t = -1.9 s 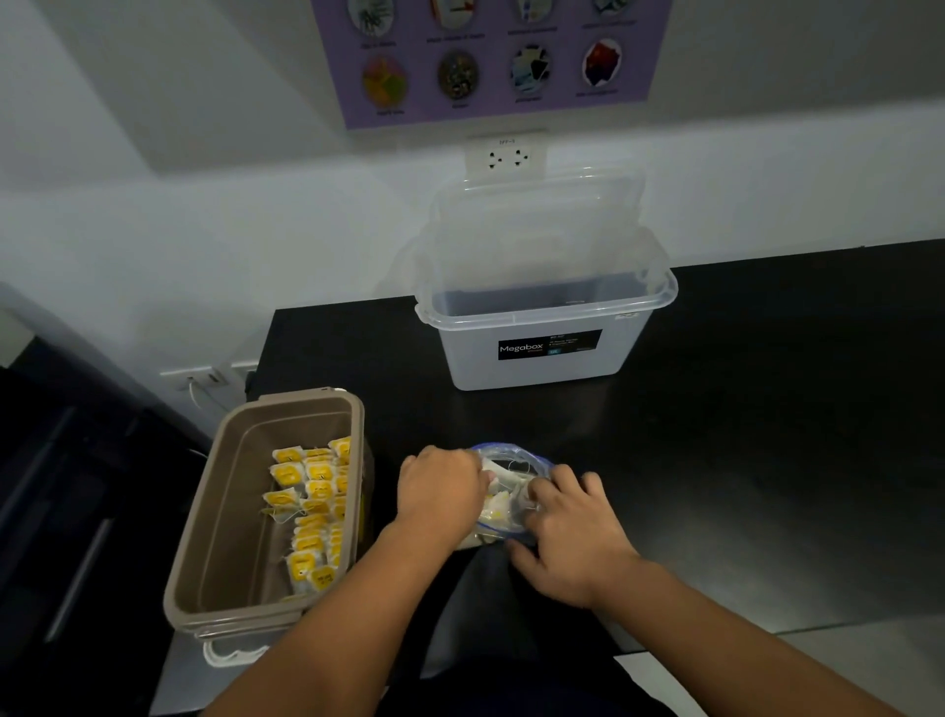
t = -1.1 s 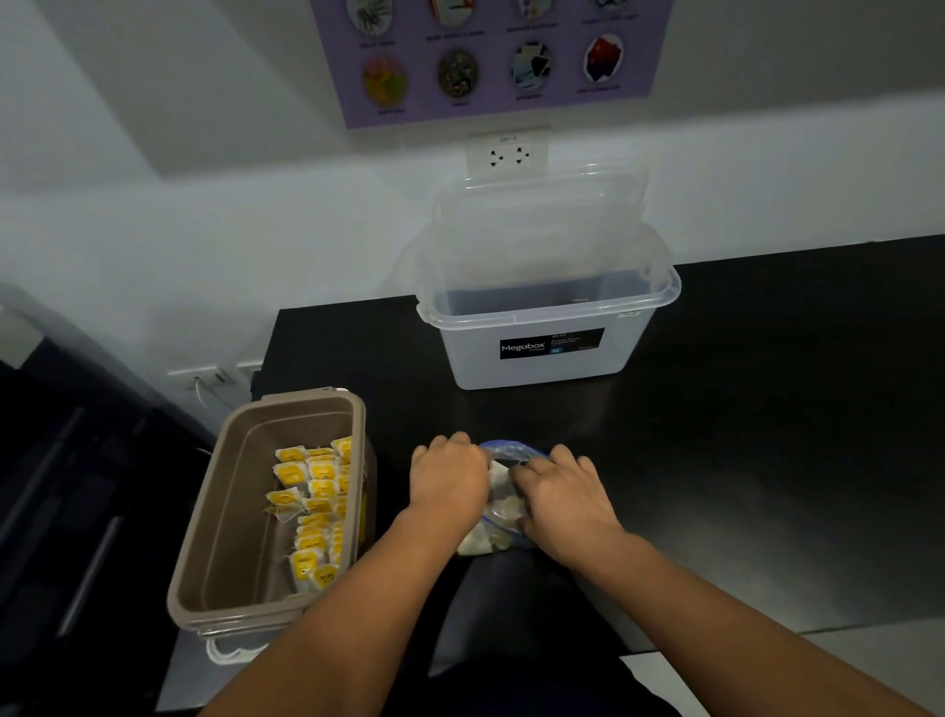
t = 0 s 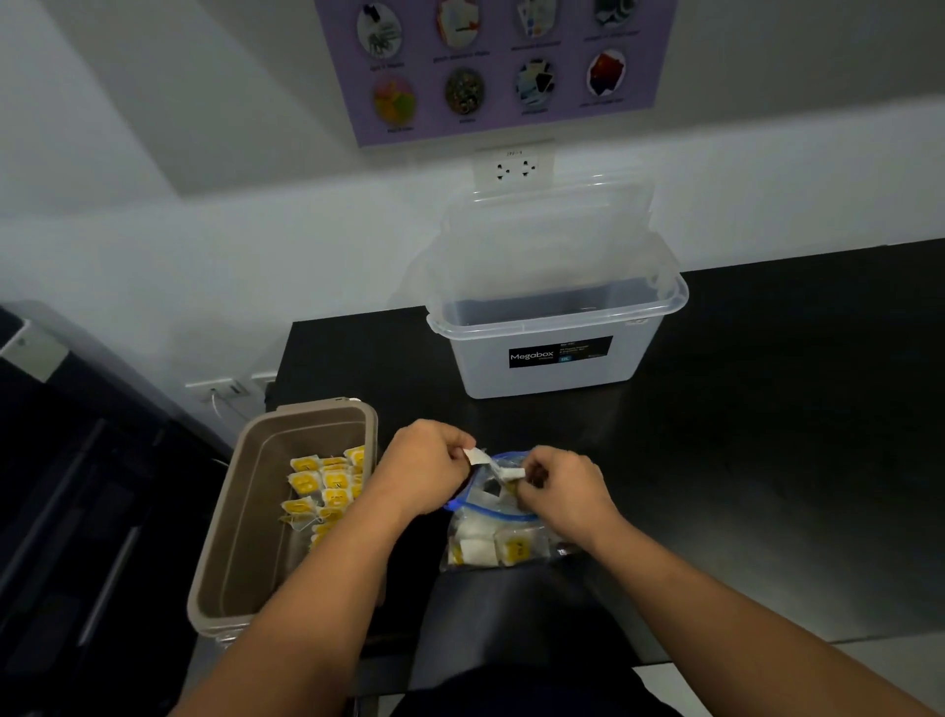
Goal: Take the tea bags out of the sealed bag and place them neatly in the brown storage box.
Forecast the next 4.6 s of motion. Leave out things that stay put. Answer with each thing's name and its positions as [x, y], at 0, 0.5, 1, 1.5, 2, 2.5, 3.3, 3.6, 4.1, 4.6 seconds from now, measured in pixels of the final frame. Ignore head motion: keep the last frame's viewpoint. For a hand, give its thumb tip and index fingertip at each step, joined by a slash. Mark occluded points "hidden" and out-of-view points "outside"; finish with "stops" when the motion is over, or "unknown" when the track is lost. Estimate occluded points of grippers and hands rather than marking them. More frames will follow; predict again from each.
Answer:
tea bag with yellow tag: [477, 457] [360, 414] [256, 516] [284, 524] [261, 532] [261, 532] hidden hidden hidden hidden
tea bag with yellow tag: [511, 473] [484, 416] [394, 416] [394, 443] [355, 466] [313, 450] [277, 544] [280, 540] hidden hidden
left hand: [459, 455]/[474, 439] [363, 404]/[358, 401] [273, 498]/[274, 497] [291, 482]/[300, 484] [303, 483]/[292, 486] [304, 455]/[305, 452] [233, 476]/[233, 459] stops
right hand: [514, 485]/[521, 484] [489, 413]/[484, 411] [394, 415]/[392, 412] [392, 443]/[392, 441] [353, 478]/[356, 462] [323, 455]/[331, 440] [287, 517]/[287, 521] [297, 519]/[298, 510] [298, 532]/[296, 471] [296, 525]/[300, 463]

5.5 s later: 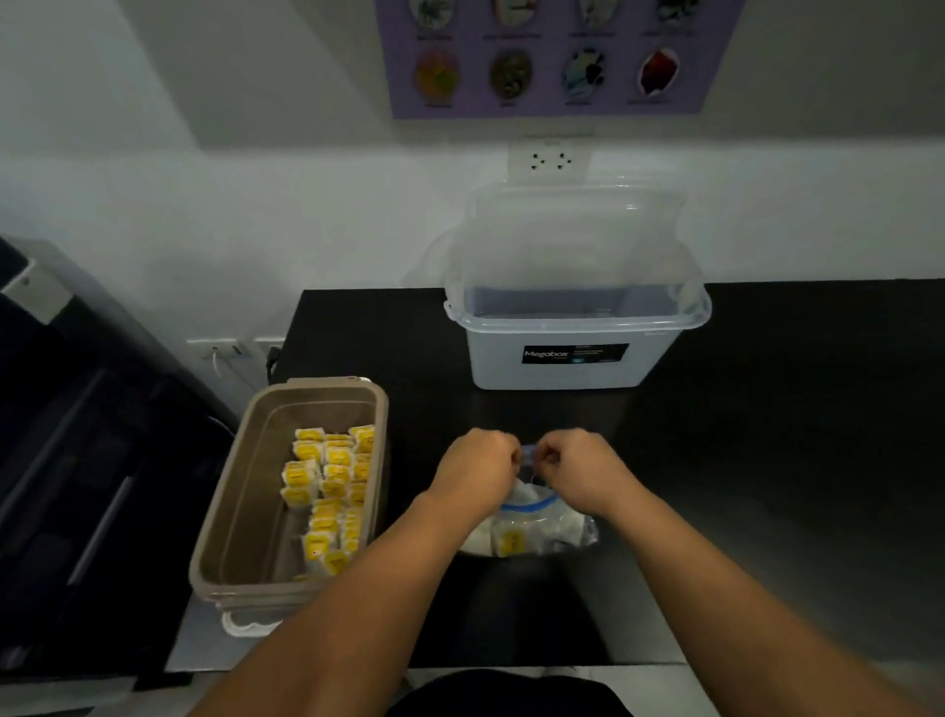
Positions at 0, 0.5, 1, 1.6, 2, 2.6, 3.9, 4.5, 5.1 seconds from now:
clear zip bag with blue seal: [527, 512] [530, 527] [527, 512] [508, 505] stops
tea bag with yellow tag: hidden hidden [504, 465] [486, 437] [419, 402] [298, 468] hidden hidden hidden
tea bag with yellow tag: hidden hidden [533, 475] [534, 429] [484, 403] [377, 391] [333, 447] [279, 484] hidden
left hand: [513, 464]/[518, 461] [509, 500]/[503, 495] [506, 470]/[513, 454] [492, 415]/[490, 417] [413, 378]/[409, 376] [279, 443]/[297, 436] [293, 468]/[300, 468] [255, 454]/[237, 425] [256, 459]/[240, 429]
right hand: [538, 462]/[530, 466] [554, 506]/[549, 494] [547, 467]/[543, 465] [536, 419]/[528, 422] [474, 396]/[483, 390] [368, 379]/[363, 378] [346, 441]/[336, 438] [293, 514]/[295, 501] [299, 527]/[305, 451]

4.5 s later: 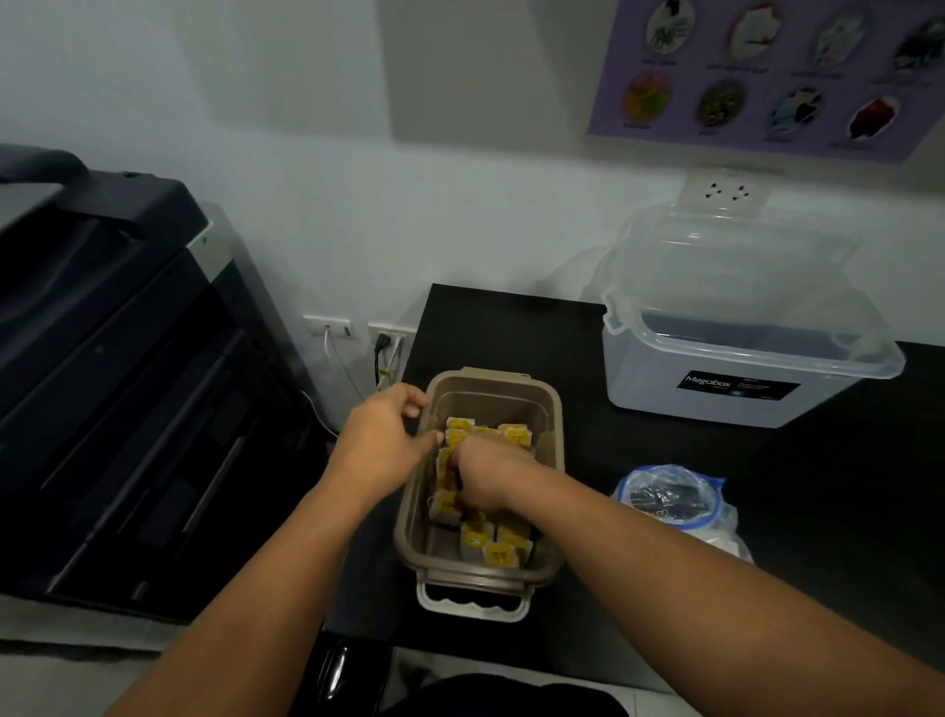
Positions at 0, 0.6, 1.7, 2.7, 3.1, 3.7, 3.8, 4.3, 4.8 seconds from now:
clear zip bag with blue seal: [681, 514] [681, 514] [681, 514] [682, 536] [689, 552] [704, 569] [705, 571] [724, 578] [705, 539]
tea bag with yellow tag: hidden hidden hidden hidden hidden hidden hidden [723, 510] [709, 482]
tea bag with yellow tag: hidden hidden hidden hidden hidden hidden hidden [731, 525] [731, 472]
left hand: [442, 435]/[430, 404] [441, 440]/[427, 408] [437, 434]/[424, 405] [674, 514]/[676, 518] [681, 533]/[665, 522] [679, 529]/[672, 523] [683, 533]/[679, 531] [699, 498]/[704, 497] [671, 468]/[694, 472]
right hand: [460, 499]/[459, 487] [450, 513]/[456, 439] [455, 484]/[456, 425] [696, 576]/[687, 524] [721, 580]/[733, 577] [733, 545]/[727, 542] [731, 542]/[715, 524] [736, 507]/[730, 510] [741, 453]/[741, 455]

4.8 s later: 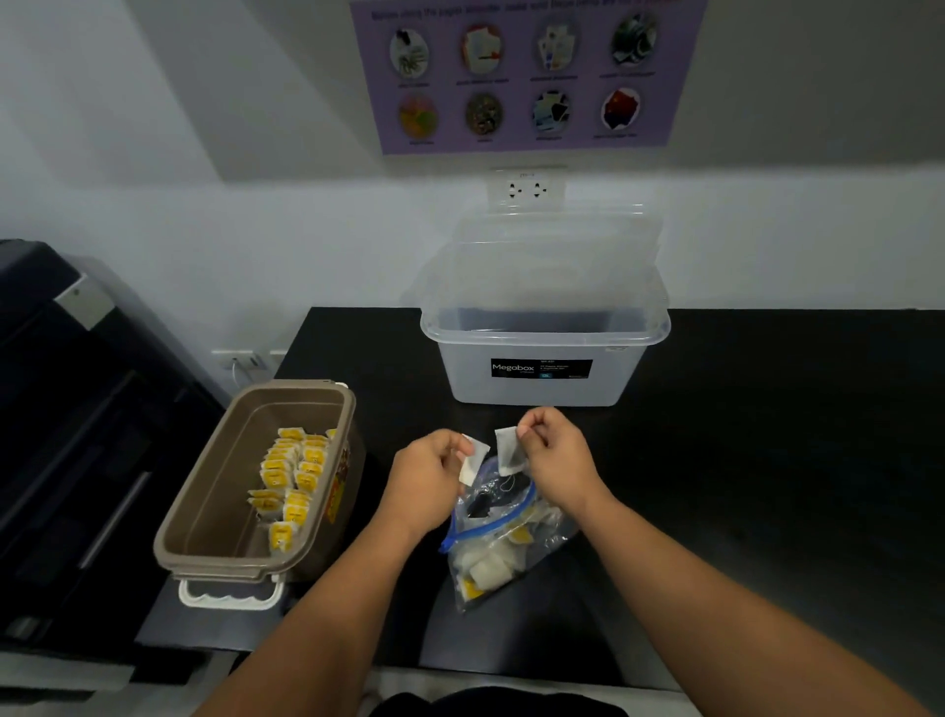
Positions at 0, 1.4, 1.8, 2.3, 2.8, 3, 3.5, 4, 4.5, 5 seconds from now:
tea bag with yellow tag: [471, 460] [224, 507] [250, 513] [247, 512] hidden hidden hidden hidden hidden hidden
tea bag with yellow tag: [511, 449] [326, 371] [313, 400] [294, 443] [226, 511] [248, 524] hidden hidden hidden hidden
left hand: [452, 451]/[469, 452] [237, 492]/[250, 485] [267, 482]/[269, 481] [268, 464]/[266, 464] [237, 439]/[239, 409] [235, 437]/[236, 406] [234, 439]/[235, 405] [236, 439]/[237, 407] [251, 381]/[251, 356] [473, 463]/[481, 448]
right hand: [522, 431]/[517, 431] [320, 370]/[316, 361] [317, 382]/[306, 386] [294, 433]/[289, 414] [231, 505]/[230, 499] [248, 506]/[262, 501] [260, 523]/[274, 452] [277, 513]/[292, 446] [288, 399]/[286, 398] [500, 508]/[488, 480]

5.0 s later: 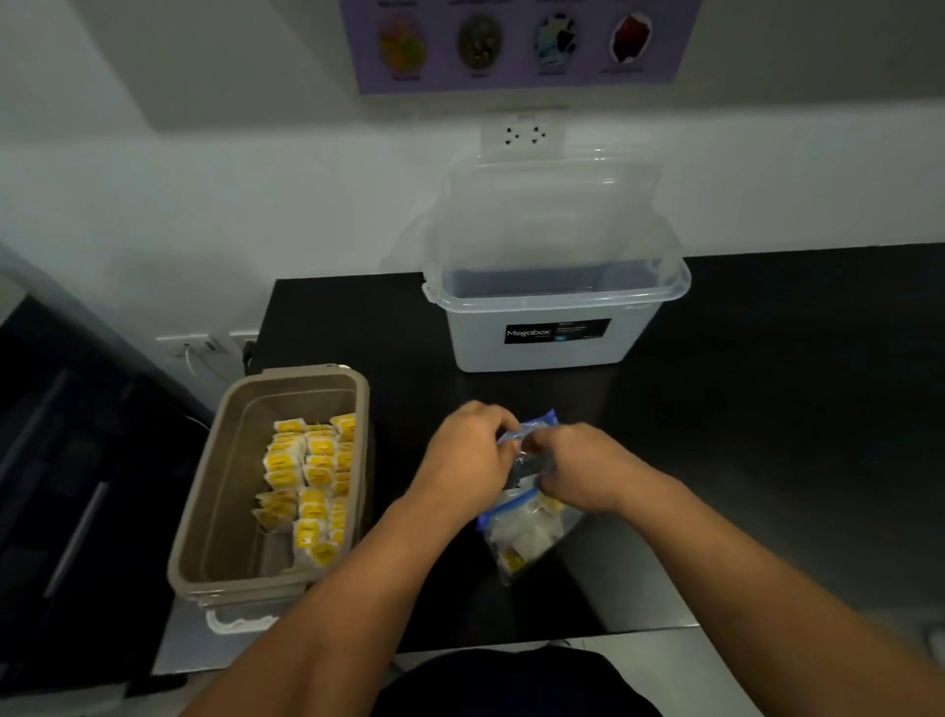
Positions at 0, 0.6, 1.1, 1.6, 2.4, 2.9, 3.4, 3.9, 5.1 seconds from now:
clear zip bag with blue seal: [527, 506] [556, 510] [560, 518] [558, 522] [541, 502] stops
tea bag with yellow tag: hidden hidden [547, 469] [535, 461] [439, 408] [256, 510] hidden hidden hidden
tea bag with yellow tag: hidden hidden hidden hidden [511, 404] [373, 417] [316, 447] [263, 509] hidden
left hand: [512, 439]/[517, 422] [560, 498]/[535, 492] [540, 471]/[542, 465] [537, 461]/[528, 442] [429, 399]/[430, 399] [255, 491]/[258, 493] [273, 488]/[276, 486] [259, 457]/[268, 453] [222, 460]/[208, 423]
right hand: [539, 480]/[520, 453] [590, 525]/[584, 512] [570, 494]/[577, 497] [576, 492]/[572, 489] [512, 389]/[511, 391] [373, 394]/[371, 399] [329, 432]/[315, 431] [265, 510]/[258, 506] [284, 538]/[275, 456]

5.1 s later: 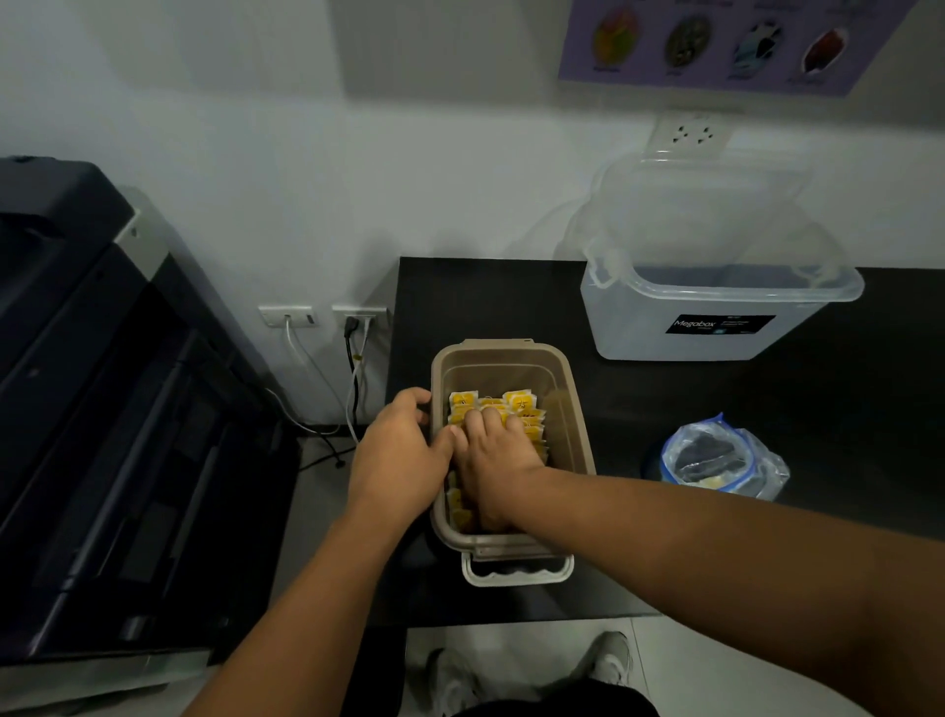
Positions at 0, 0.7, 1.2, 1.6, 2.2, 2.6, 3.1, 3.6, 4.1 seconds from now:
clear zip bag with blue seal: [721, 464] [721, 464] [721, 464] [726, 495] [723, 487] [699, 490] [708, 491] stops
tea bag with yellow tag: hidden hidden hidden hidden [711, 453] [715, 420] [696, 378] [573, 383] [498, 498]
tea bag with yellow tag: hidden hidden hidden hidden hidden hidden [711, 445] [697, 377] [647, 381]
left hand: [451, 422]/[426, 387] [451, 400]/[417, 369] [705, 394]/[695, 366] [722, 466]/[724, 468] [704, 450]/[708, 448] [705, 412]/[710, 409] [687, 369]/[688, 344] [563, 372]/[567, 376] [496, 478]/[498, 482]
right hand: [479, 504]/[461, 426] [473, 479]/[463, 405] [720, 416]/[696, 405] [739, 533]/[723, 469] [735, 486]/[728, 482] [717, 473]/[701, 450] [720, 436]/[722, 429] [680, 376]/[686, 374] [645, 370]/[633, 360]

